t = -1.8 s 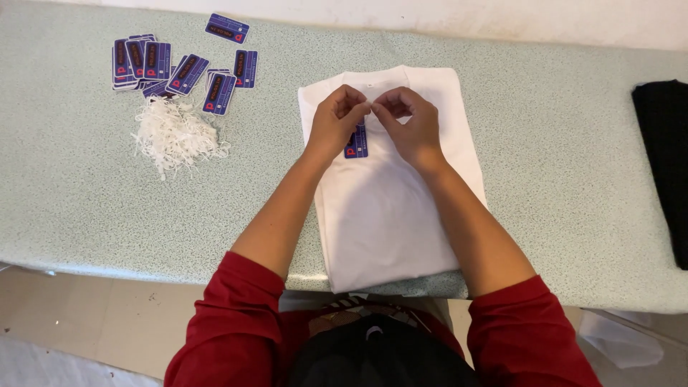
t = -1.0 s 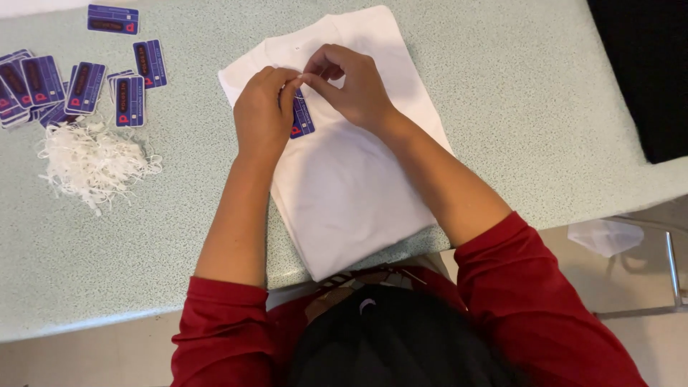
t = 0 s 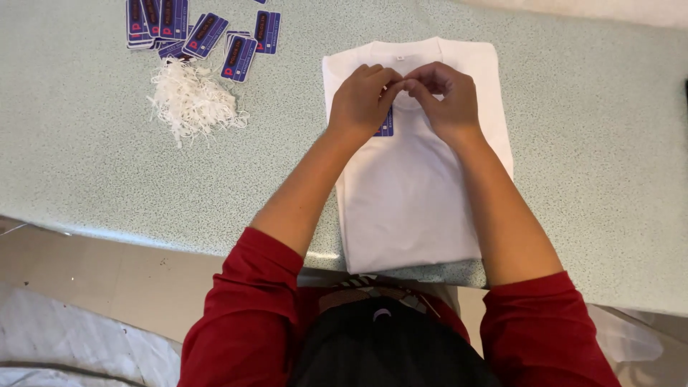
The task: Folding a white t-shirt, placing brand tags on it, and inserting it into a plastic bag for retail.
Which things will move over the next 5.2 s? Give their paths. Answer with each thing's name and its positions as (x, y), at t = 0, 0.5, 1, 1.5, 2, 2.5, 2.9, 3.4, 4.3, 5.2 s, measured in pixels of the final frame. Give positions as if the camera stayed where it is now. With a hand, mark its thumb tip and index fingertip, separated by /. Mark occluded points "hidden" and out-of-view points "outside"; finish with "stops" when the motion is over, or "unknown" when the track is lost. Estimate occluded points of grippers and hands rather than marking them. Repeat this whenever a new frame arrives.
purple brand tag: (384, 121) (406, 120) (386, 111) (386, 108) (381, 107) stops
white tag string: (404, 81) (446, 64) (418, 66) (404, 59) (404, 62) (387, 80) (387, 79) (385, 84) hidden hidden
left hand: (401, 83)/(401, 87) (413, 126)/(406, 107) (389, 105)/(383, 80) (400, 99)/(384, 83) (393, 98)/(380, 85) (389, 97)/(381, 85) (390, 99)/(383, 83) (387, 101)/(382, 82) (398, 102)/(360, 47) (350, 56)/(355, 41)
right hand: (406, 82)/(407, 83) (454, 55)/(451, 54) (423, 66)/(423, 62) (408, 60)/(408, 57) (411, 61)/(410, 61) (395, 81)/(386, 80) (396, 82)/(383, 88) (394, 81)/(392, 92) (448, 61)/(454, 37) (361, 164)/(379, 116)

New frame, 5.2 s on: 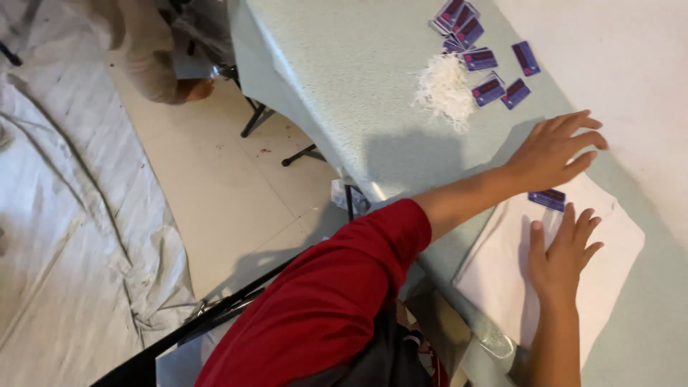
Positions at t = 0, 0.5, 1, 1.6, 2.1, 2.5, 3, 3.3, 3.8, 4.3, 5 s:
clear plastic bag: hidden hidden (213, 9) (222, 21) (274, 30) (336, 41) (463, 64) (472, 99) (561, 258) (614, 340) (565, 283)
left hand: (591, 154)/(604, 150) (203, 29)/(208, 22) (224, 25)/(229, 29) (240, 22)/(241, 26) unknown
right hand: (539, 223)/(571, 205) (375, 196)/(387, 143) (369, 195)/(380, 143) (370, 190)/(382, 143) (370, 187)/(383, 142) (371, 187)/(383, 138) (371, 191)/(382, 154) (389, 232)/(397, 205) (508, 330)/(578, 343) outside (579, 380)/(597, 370)

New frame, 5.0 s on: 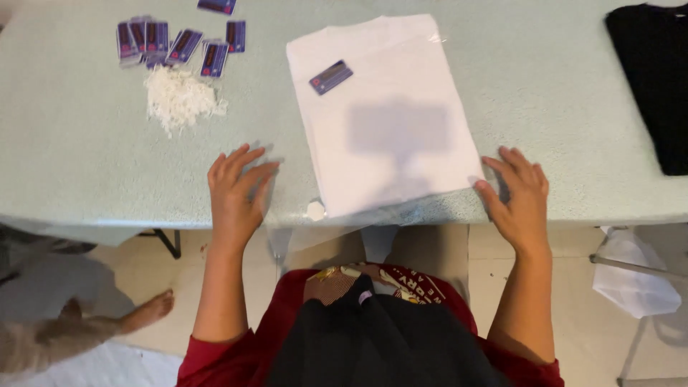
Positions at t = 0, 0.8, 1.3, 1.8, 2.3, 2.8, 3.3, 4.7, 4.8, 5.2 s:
white t-shirt: (383, 116) (383, 116) (383, 116) (383, 116) (383, 116) (383, 116) (383, 116) (445, 117) (457, 123) (455, 122)
clear plastic bag: (376, 140) (361, 158) (394, 230) (357, 200) (339, 205) (309, 190) (247, 79) (232, 93) stops
left hand: (271, 178)/(276, 167) (281, 220)/(297, 206) (179, 246)/(219, 246) (217, 186)/(223, 182) (226, 186)/(230, 185) (205, 174)/(210, 163) (149, 103)/(145, 90) (287, 140)/(285, 124) (282, 139)/(279, 124) (273, 157)/(275, 144)
right hand: (475, 182)/(485, 158) (469, 185)/(478, 167) (686, 141)/(650, 161) (440, 74)/(436, 67) (435, 114)/(436, 109) (429, 87)/(429, 87) (386, 36)/(370, 37) (542, 165)/(522, 157) (582, 170)/(555, 162) (495, 207)/(496, 181)

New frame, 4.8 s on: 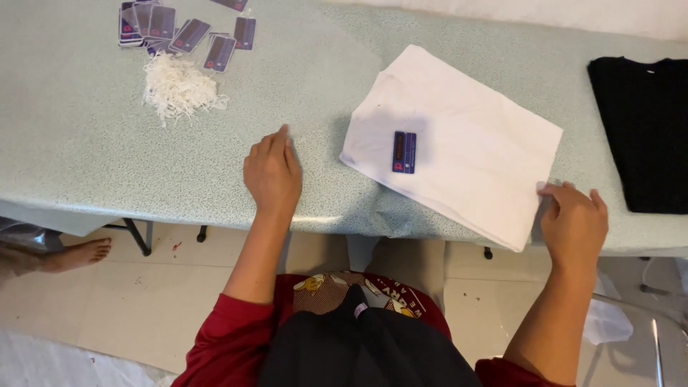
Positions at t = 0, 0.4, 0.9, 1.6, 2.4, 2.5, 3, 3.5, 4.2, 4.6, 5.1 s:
white t-shirt: (451, 145) (453, 144) (458, 151) (471, 159) (479, 166) (481, 167) (484, 167) (482, 153) (487, 132) (477, 130) (477, 142)
left hand: (287, 142)/(285, 127) (275, 159)/(279, 146) (202, 179)/(217, 179) (372, 203)/(380, 182) (365, 205)/(386, 187) (370, 207)/(394, 190) (377, 206)/(396, 193) (402, 164)/(398, 145) (426, 96)/(412, 80) (430, 87)/(430, 86) (341, 150)/(337, 122)
right hand: (565, 201)/(542, 191) (487, 228)/(489, 204) (525, 224)/(516, 218) (563, 267)/(536, 225) (487, 233)/(488, 216) (427, 222)/(453, 191) (453, 246)/(469, 195) (572, 229)/(561, 229) (470, 102)/(472, 98) (439, 105)/(444, 91) (435, 118)/(445, 123)

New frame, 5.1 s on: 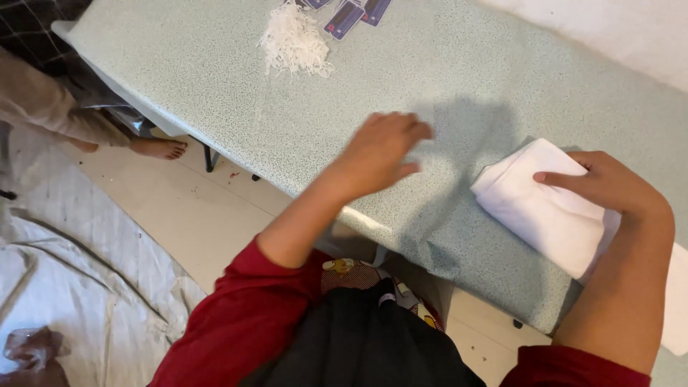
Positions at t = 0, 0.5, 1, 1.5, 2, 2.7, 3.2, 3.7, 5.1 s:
white t-shirt: (575, 226) (570, 226) (570, 230) (570, 230) (557, 241) (497, 228) (487, 228) (496, 227) (474, 208)
clear plastic bag: (349, 65) (349, 65) (358, 78) (363, 75) (365, 71) (379, 87) (393, 100) (387, 97) (425, 115)
left hand: (420, 170)/(430, 140) (274, 144)/(225, 107) (294, 141)/(274, 92) (313, 139)/(303, 131) (359, 164)/(334, 153) (386, 188)/(386, 175) (389, 188)/(395, 183) (394, 180)/(413, 165) (449, 220)/(466, 204)
right hand: (538, 177)/(547, 185) (541, 178)/(546, 180) (540, 178)/(543, 181) (542, 178)/(543, 181) (522, 211)/(511, 204) (460, 180)/(461, 181) (442, 179)/(440, 173) (447, 157)/(450, 158) (440, 154)/(453, 139)

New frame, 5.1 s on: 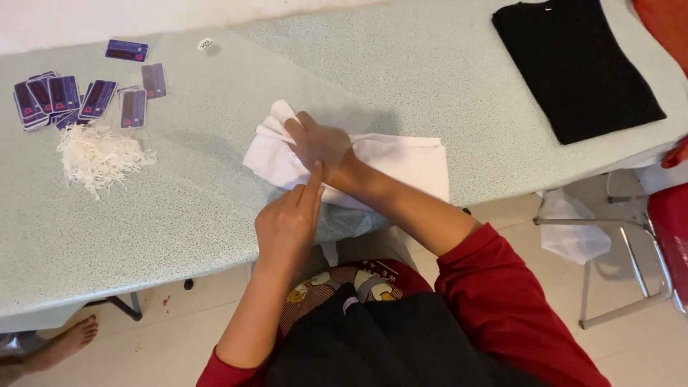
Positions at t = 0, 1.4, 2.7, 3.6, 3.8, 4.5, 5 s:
white t-shirt: (346, 163) (271, 109) (251, 108) (245, 108) (241, 109) (255, 117) (243, 121)
clear plastic bag: (242, 129) (230, 145) (221, 144) (225, 152) (223, 155) (225, 155) (224, 146)
left hand: (317, 187)/(318, 167) (329, 183)/(326, 171) (319, 180)/(321, 163) (316, 180)/(319, 164) (316, 180)/(318, 167) (301, 188)/(312, 188) (309, 186)/(316, 179)
right hand: (290, 146)/(289, 129) (226, 133)/(211, 104) (314, 128)/(311, 106) (282, 152)/(306, 111) (272, 158)/(299, 114) (257, 139)/(258, 118) (220, 166)/(181, 146)

